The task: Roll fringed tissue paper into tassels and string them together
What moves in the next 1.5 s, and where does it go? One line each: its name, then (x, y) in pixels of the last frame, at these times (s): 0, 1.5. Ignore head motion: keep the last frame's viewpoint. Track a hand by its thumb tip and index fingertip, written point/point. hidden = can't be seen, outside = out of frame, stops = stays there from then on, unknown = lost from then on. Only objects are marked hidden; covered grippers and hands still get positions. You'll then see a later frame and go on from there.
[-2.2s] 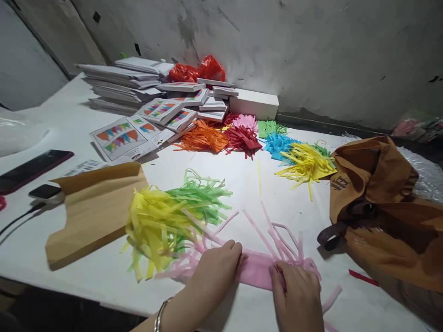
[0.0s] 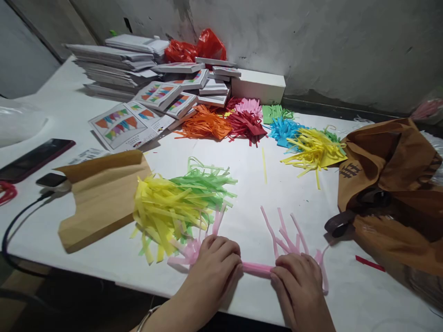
right hand: (279, 272)/(273, 275) (264, 274)/(253, 278)

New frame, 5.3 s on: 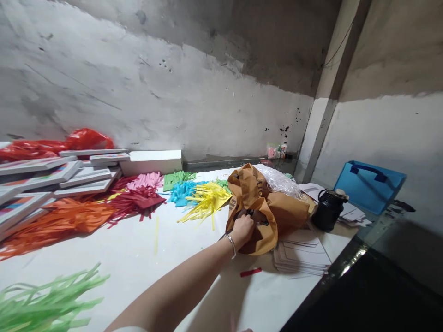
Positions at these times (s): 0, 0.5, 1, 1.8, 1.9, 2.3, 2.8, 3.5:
red twist tie: hidden (248, 275) outside outside outside outside outside outside
left hand: (259, 228)/(256, 222) (246, 273)/(239, 280) outside outside outside outside outside outside

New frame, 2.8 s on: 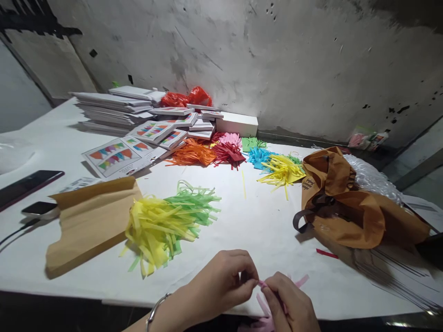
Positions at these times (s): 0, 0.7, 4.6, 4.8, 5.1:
pink fringed tissue tassel: (264, 309) (258, 314) hidden (184, 192) (199, 198)
stack of pink fringed sheets: (230, 139) (230, 139) (241, 169) (240, 163) (239, 162)
left hand: (252, 285)/(256, 292) (241, 281)/(251, 285) unknown
right hand: (266, 289)/(262, 304) (263, 287)/(257, 282) (251, 177)/(253, 173) (251, 171)/(253, 168) (252, 167)/(254, 164)

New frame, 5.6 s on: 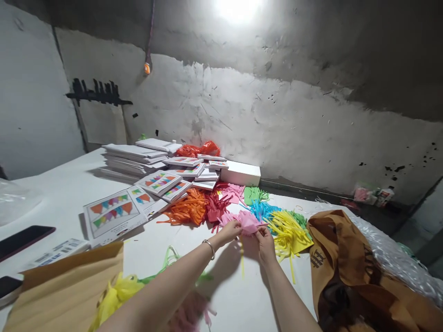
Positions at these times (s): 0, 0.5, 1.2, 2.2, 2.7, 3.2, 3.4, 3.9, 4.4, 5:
pink fringed tissue tassel: hidden (250, 285) outside (287, 315) (287, 304) (287, 304) (287, 304) outside outside outside
stack of pink fringed sheets: (247, 222) (245, 223) (251, 208) (232, 194) (255, 198) (259, 215) (261, 221) (265, 223) stops
stack of blue fringed sheets: (263, 210) (263, 210) (263, 210) (249, 218) (240, 218) stops
left hand: (247, 230)/(246, 226) (244, 206)/(243, 203) (250, 191)/(249, 190) (223, 180)/(227, 179) (254, 184)/(253, 182) unknown
right hand: (253, 227)/(253, 223) (266, 284)/(265, 273) (302, 327)/(300, 319) (224, 225)/(226, 220) (284, 226)/(287, 221) (294, 233)/(295, 228) (290, 242)/(291, 236) (318, 305)/(306, 294) outside/(311, 330) outside

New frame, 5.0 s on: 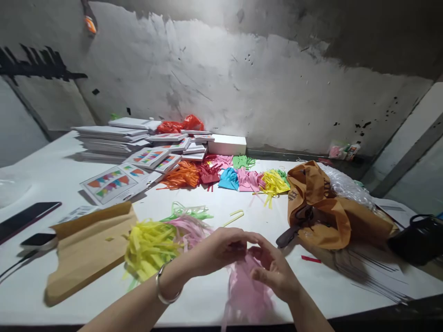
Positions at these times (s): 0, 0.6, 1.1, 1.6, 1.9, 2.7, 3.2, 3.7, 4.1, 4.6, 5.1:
pink fringed tissue tassel: (248, 288) (247, 301) (277, 278) (234, 282) (242, 283) (245, 296) (244, 298) (244, 295) (247, 295) (237, 311) (237, 311)
left hand: (249, 254)/(257, 251) (229, 294)/(236, 287) (228, 320)/(233, 312) (212, 299)/(223, 271) (228, 290)/(235, 293) (224, 280)/(227, 289) (226, 272)/(223, 282) (231, 287)/(233, 286) (228, 278)/(232, 284) (225, 287)/(229, 290) (215, 280)/(219, 291)
right hand: (256, 268)/(249, 236) (252, 285)/(265, 289) (282, 241)/(288, 242) (243, 250)/(238, 243) (249, 291)/(239, 267) (253, 283)/(250, 283) (250, 284)/(243, 279) (250, 288)/(245, 285) (270, 295)/(263, 287) (242, 297)/(235, 287) (249, 285)/(247, 296)

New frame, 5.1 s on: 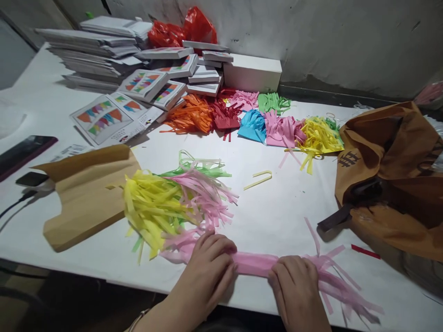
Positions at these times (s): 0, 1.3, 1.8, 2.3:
pink fringed tissue tassel: (253, 265) (251, 265) (251, 264) (252, 303)
left hand: (232, 260)/(237, 273) (235, 258)/(234, 268) (243, 272)/(243, 277) (239, 298)/(237, 310)
right hand: (276, 271)/(272, 280) (273, 268)/(267, 268) (262, 281)/(254, 270) (268, 306)/(263, 314)

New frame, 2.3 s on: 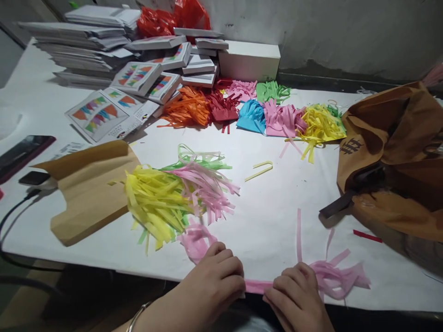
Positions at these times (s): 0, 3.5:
left hand: (244, 283)/(242, 293) (424, 248)/(368, 237)

